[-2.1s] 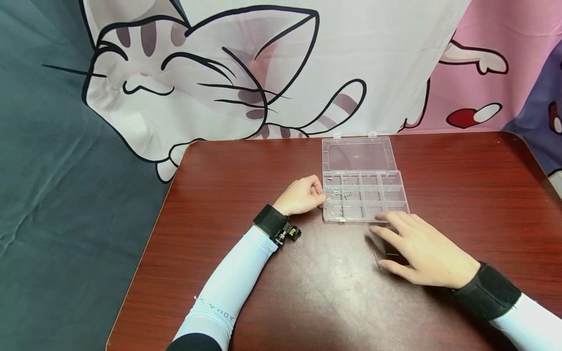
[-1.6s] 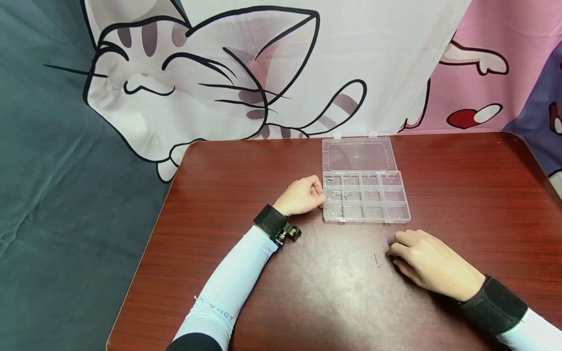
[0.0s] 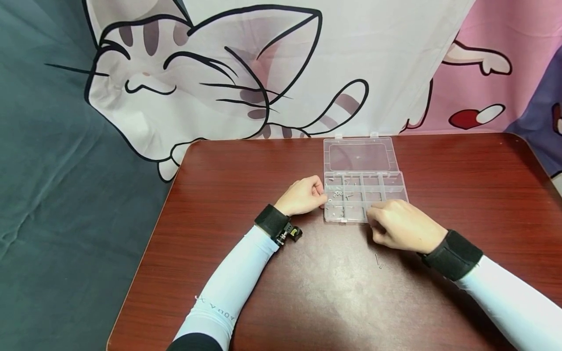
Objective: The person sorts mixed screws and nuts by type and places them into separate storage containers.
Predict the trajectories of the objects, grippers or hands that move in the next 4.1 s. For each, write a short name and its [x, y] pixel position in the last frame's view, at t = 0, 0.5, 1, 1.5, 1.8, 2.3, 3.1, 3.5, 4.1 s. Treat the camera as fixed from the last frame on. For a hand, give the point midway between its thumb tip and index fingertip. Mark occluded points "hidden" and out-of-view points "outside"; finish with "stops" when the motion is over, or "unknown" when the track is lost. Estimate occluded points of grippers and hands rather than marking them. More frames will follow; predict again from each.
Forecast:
right hand: [372, 228] [357, 209] [352, 188] [354, 185] [343, 181] [344, 191] [362, 232] [373, 253] [370, 263]

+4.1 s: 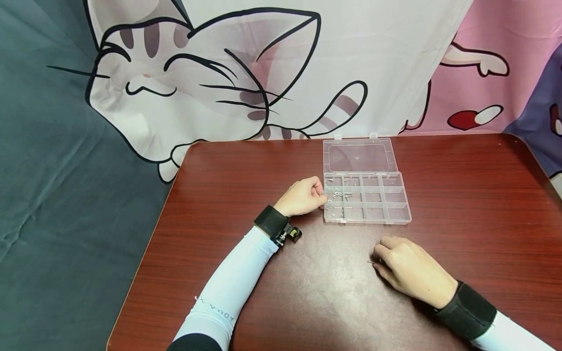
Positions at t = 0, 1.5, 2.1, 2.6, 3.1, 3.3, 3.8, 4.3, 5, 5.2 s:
long thin silver screw: [372, 261] hidden [361, 196] [363, 187] hidden hidden hidden hidden hidden hidden
right hand: [369, 263] [362, 229] [358, 197] [358, 186] [346, 179] [341, 181] [348, 196] [361, 231] [379, 271] [382, 274]

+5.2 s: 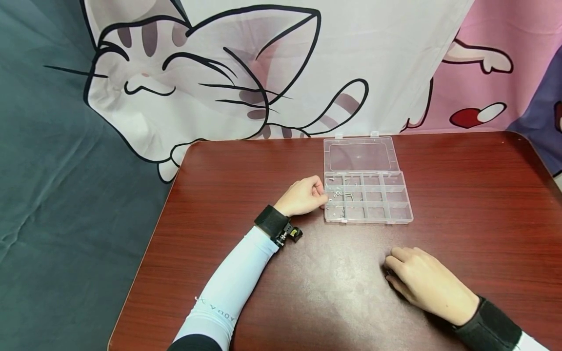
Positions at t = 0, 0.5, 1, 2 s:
tiny silver screw: [388, 268] [386, 268] [374, 250] [352, 216]
right hand: [383, 275] [387, 276] [384, 269] [350, 220]

